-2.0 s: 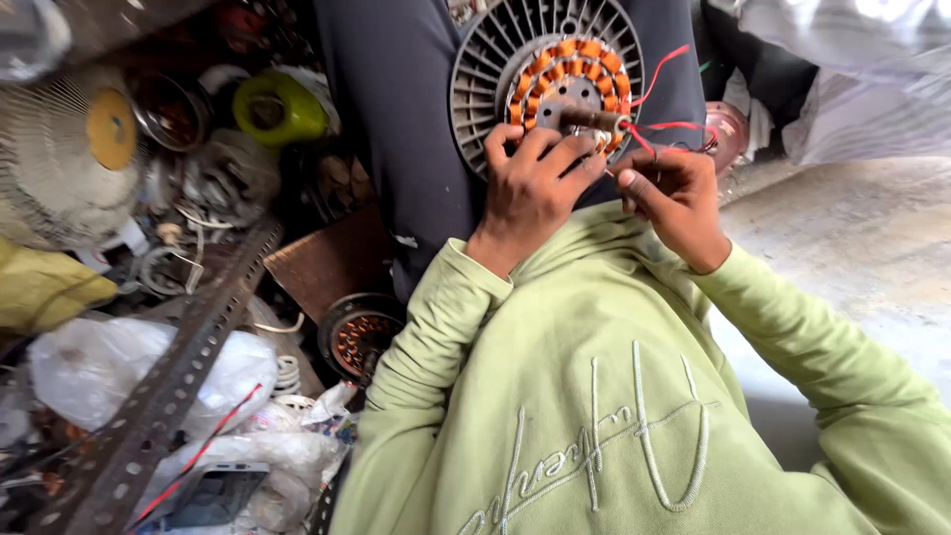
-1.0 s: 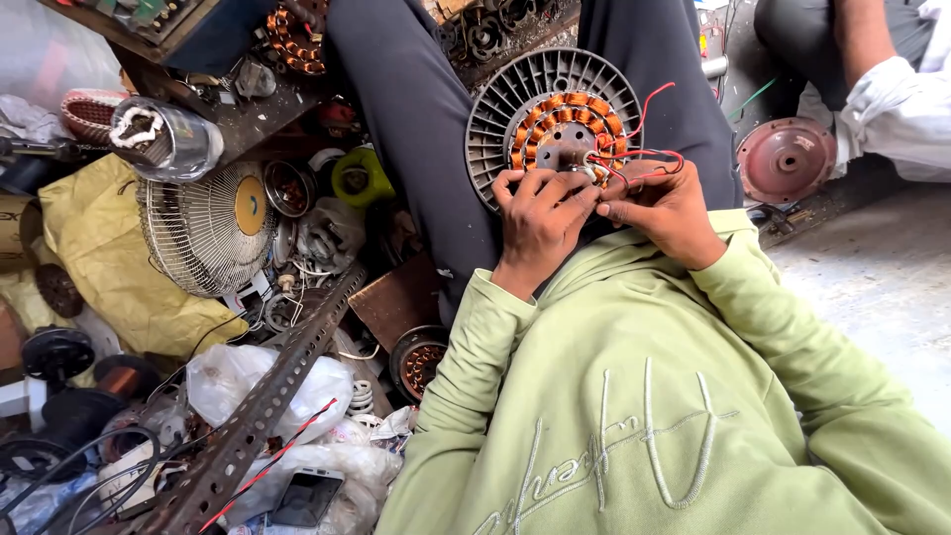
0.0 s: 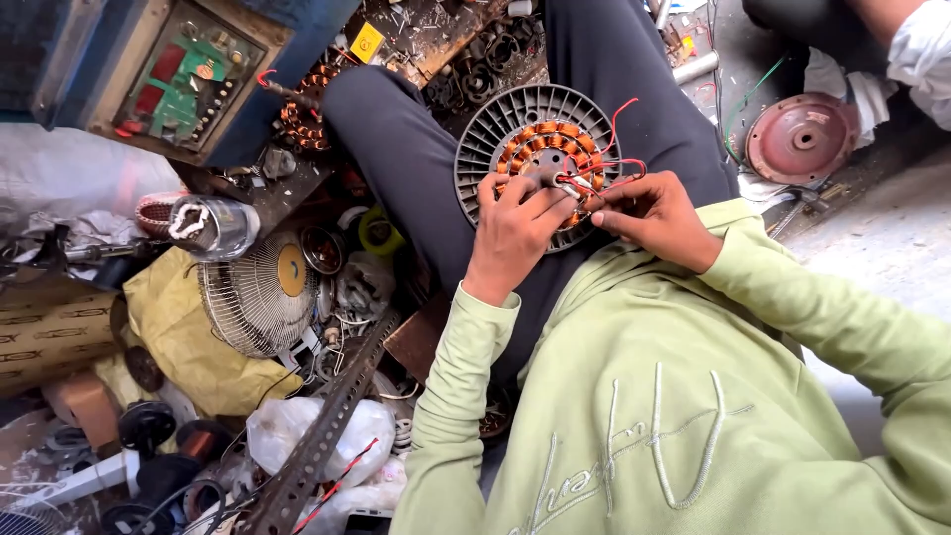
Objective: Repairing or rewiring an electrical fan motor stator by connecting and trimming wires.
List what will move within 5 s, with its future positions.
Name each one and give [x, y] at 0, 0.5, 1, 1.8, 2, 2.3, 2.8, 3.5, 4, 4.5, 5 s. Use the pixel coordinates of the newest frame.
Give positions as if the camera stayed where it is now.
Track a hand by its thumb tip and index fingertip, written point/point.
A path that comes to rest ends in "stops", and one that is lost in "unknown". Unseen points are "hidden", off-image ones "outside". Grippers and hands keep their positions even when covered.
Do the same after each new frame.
red and black twisted lead wire: [620, 163] [622, 165] [621, 165] [628, 165] [629, 169] [625, 167] [623, 166] [624, 172] [619, 181] [613, 186] [611, 187]
left hand: [559, 212]/[571, 200] [564, 214]/[578, 200] [565, 214]/[579, 200] [555, 208]/[563, 197] [564, 210]/[576, 195] [565, 210]/[576, 188] [563, 212]/[569, 195] [545, 205]/[559, 192] [550, 203]/[547, 199] [547, 210]/[543, 205] [582, 204]/[575, 148]
right hand: [597, 220]/[590, 210] [592, 214]/[592, 212] [586, 216]/[593, 214] [577, 220]/[582, 205] [578, 221]/[580, 211] [579, 220]/[587, 215] [570, 224]/[575, 208] [574, 229]/[582, 221] [568, 244]/[573, 209] [616, 202]/[606, 189] [576, 218]/[577, 207]

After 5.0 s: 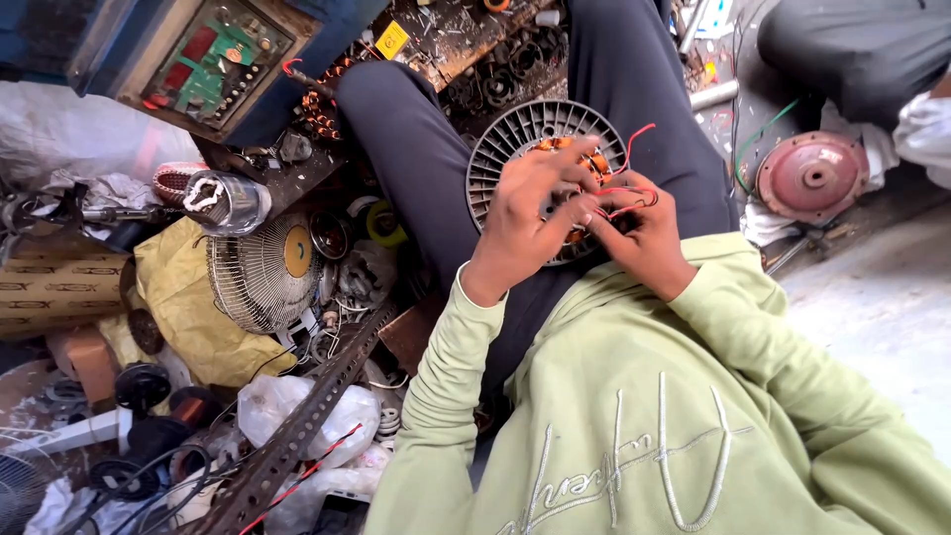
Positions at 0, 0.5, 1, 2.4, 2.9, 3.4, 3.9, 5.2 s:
copper-wound fan stator on black ribbed cover: [553, 178] [557, 187] [556, 193] [561, 197] [564, 197] [553, 199] [558, 206] [559, 192]
red and black twisted lead wire: [624, 187] [635, 188] [628, 152] [656, 198] [620, 165] [597, 153] [636, 156] [618, 132]
left hand: [595, 199]/[595, 143] [589, 199]/[584, 159] [581, 198]/[579, 170] [576, 215]/[567, 142] [592, 214]/[562, 163] [597, 208]/[576, 168] [597, 217]/[594, 189] [578, 198]/[564, 200]
right hand: [587, 216]/[589, 205] [593, 219]/[599, 217] [600, 226]/[599, 196] [583, 241]/[588, 214] [599, 235]/[605, 197] [589, 198]/[601, 194] [595, 197]/[611, 190] [595, 222]/[603, 211]

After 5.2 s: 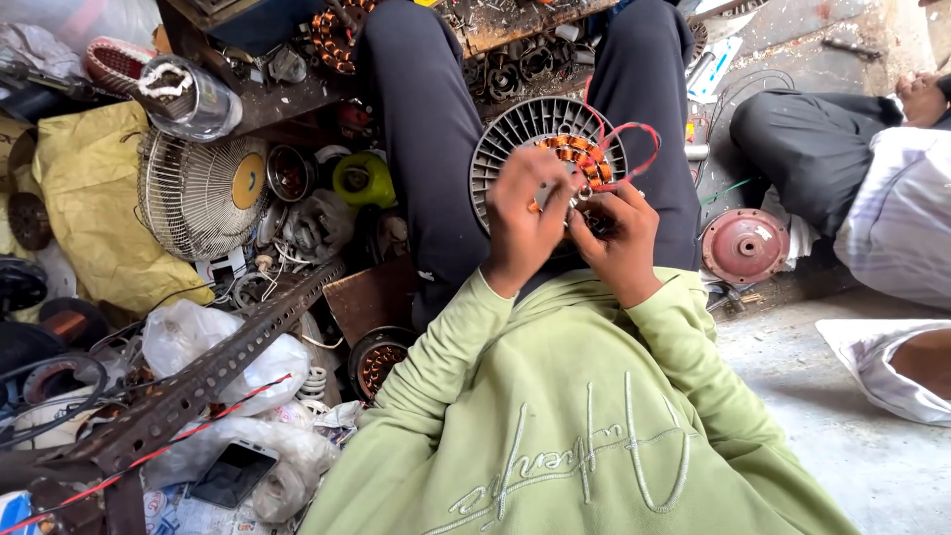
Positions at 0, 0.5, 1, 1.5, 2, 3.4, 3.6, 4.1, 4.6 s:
red and black twisted lead wire: [624, 131] [636, 158] [635, 160] [638, 170] [636, 156] [653, 182] [656, 184] [656, 159] [635, 120]
left hand: [576, 176]/[563, 175] [578, 208]/[594, 189] [599, 189]/[590, 179] [598, 195]/[589, 181] [592, 225]/[594, 207] [601, 205]/[588, 188] [595, 210]/[586, 194] [580, 219]/[595, 210] [585, 174]/[588, 175]
right hand: [574, 215]/[584, 207] [577, 217]/[585, 200] [574, 219]/[583, 205] [576, 211]/[587, 199] [603, 213]/[610, 200] [573, 225]/[580, 216] [579, 214]/[589, 211] [583, 216]/[586, 199] [570, 216]/[588, 187]

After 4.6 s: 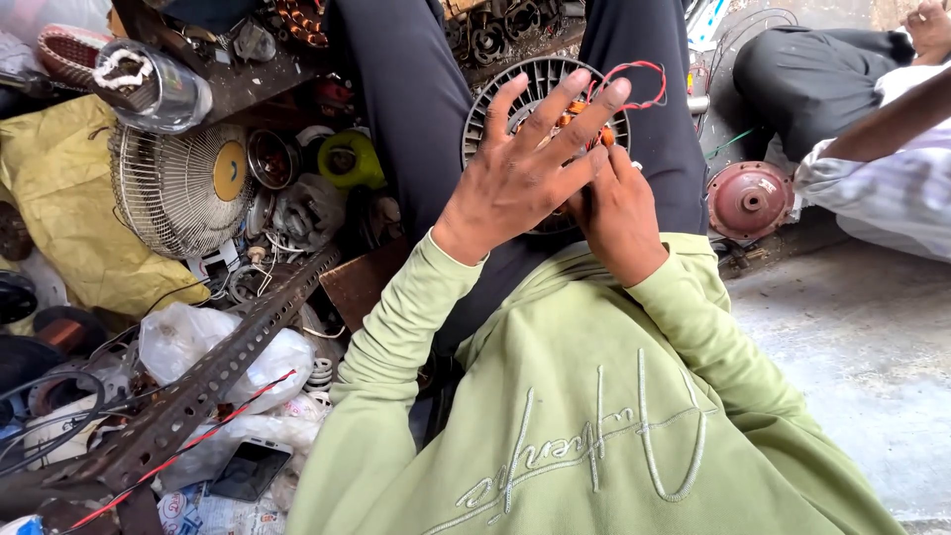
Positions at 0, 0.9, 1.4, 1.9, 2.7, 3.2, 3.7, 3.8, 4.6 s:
red and black twisted lead wire: [632, 82] [540, 137] [523, 145] [384, 187] [383, 216] [399, 204] [405, 199] [402, 199] hidden
orange-handled scissors: hidden hidden outside [520, 23] [523, 227] [519, 228] [537, 241] [538, 241] [665, 66]
left hand: [579, 148]/[582, 150] [534, 184]/[519, 180] [505, 191]/[502, 193] [474, 185]/[476, 184] [488, 189]/[485, 193] [487, 194]/[484, 202] [494, 198]/[488, 205] [495, 199]/[490, 206] [357, 155]/[381, 176]
right hand: [565, 192]/[583, 159] [609, 154]/[613, 147] outside unknown

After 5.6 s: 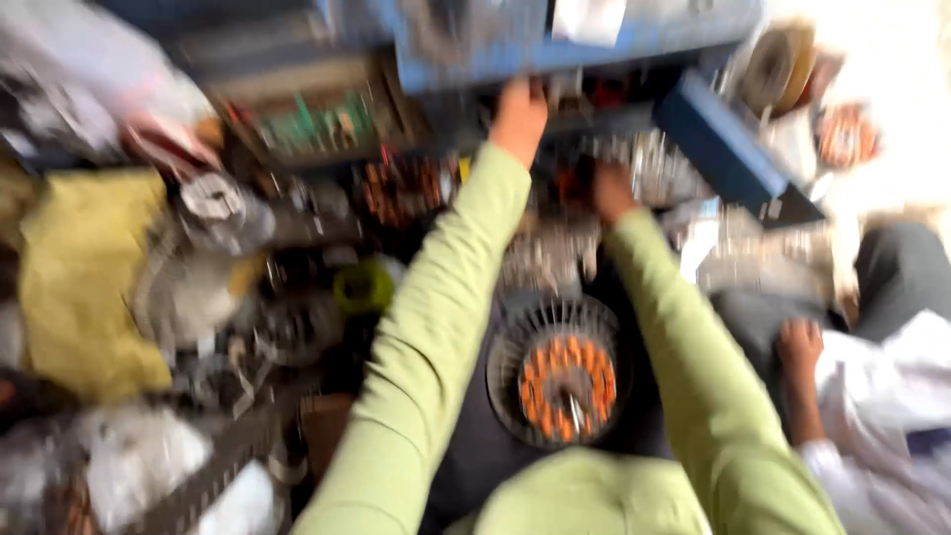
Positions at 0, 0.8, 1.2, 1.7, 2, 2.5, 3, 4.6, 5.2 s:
copper-wound fan stator on black ribbed cover: [562, 377] [562, 377] [562, 377] [562, 377] [562, 377] [542, 359] [527, 354] [531, 365] [513, 359]
orange-handled scissors: [571, 183] [578, 161] [578, 161] [578, 161] [578, 161] [578, 161] [578, 161] hidden [561, 220]
short red wire sleeve: hidden [600, 435] [622, 457] [608, 418] [600, 418] [585, 419] [575, 418] hidden hidden
left hand: [525, 46]/[535, 37] [586, 483]/[579, 451] [603, 477]/[606, 451] [600, 454]/[597, 421] [583, 451]/[583, 420] [585, 429]/[583, 403] [569, 428]/[560, 400] [560, 410]/[564, 408] [556, 408]/[560, 407]
right hand: [564, 195]/[579, 179] [597, 443]/[604, 437] [634, 444]/[637, 437] [575, 436]/[591, 434] [575, 426]/[587, 418] [580, 433]/[598, 431] [575, 429]/[591, 416] unknown

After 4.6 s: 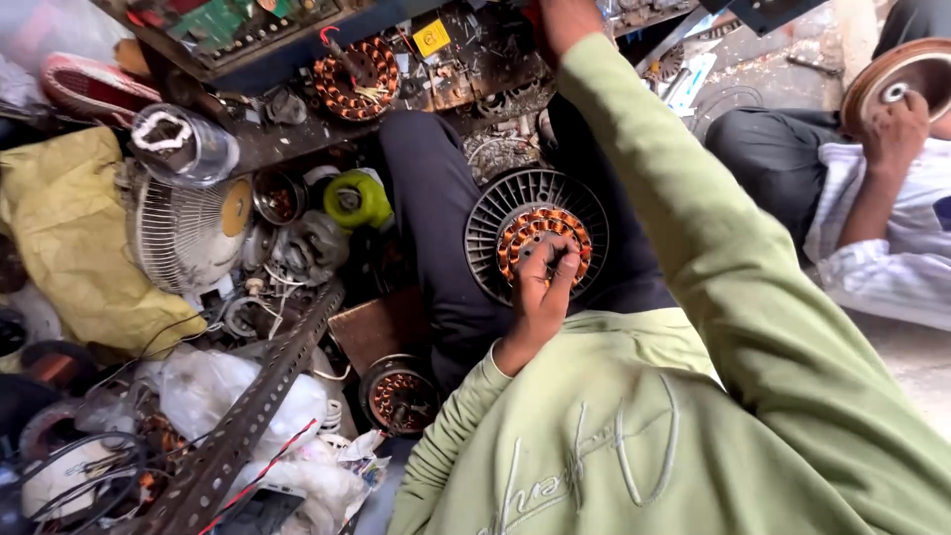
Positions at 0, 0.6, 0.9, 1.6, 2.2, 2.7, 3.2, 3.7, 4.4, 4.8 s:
copper-wound fan stator on black ribbed cover: [538, 241] [518, 238] [539, 230] [545, 233] [538, 228] [532, 218] [530, 229] stops
orange-handled scissors: hidden [547, 87] [524, 107] outside outside [622, 196] [602, 278] [603, 276] [606, 281] [662, 246]
short red wire sleeve: hidden hidden [591, 243] [579, 251] [574, 241] [571, 230] [578, 256] [573, 263] [585, 261] hidden
long yellowish strip: hidden [512, 24] [521, 6] outside hidden hidden hidden hidden hidden hidden
left hand: [574, 253]/[577, 254] [570, 254]/[573, 255] [577, 244]/[580, 245] [569, 250]/[569, 249] [566, 243]/[568, 244] [561, 234]/[564, 232] [579, 263]/[578, 255] [581, 273]/[581, 263] [579, 268]/[586, 261] [570, 256]/[577, 255]

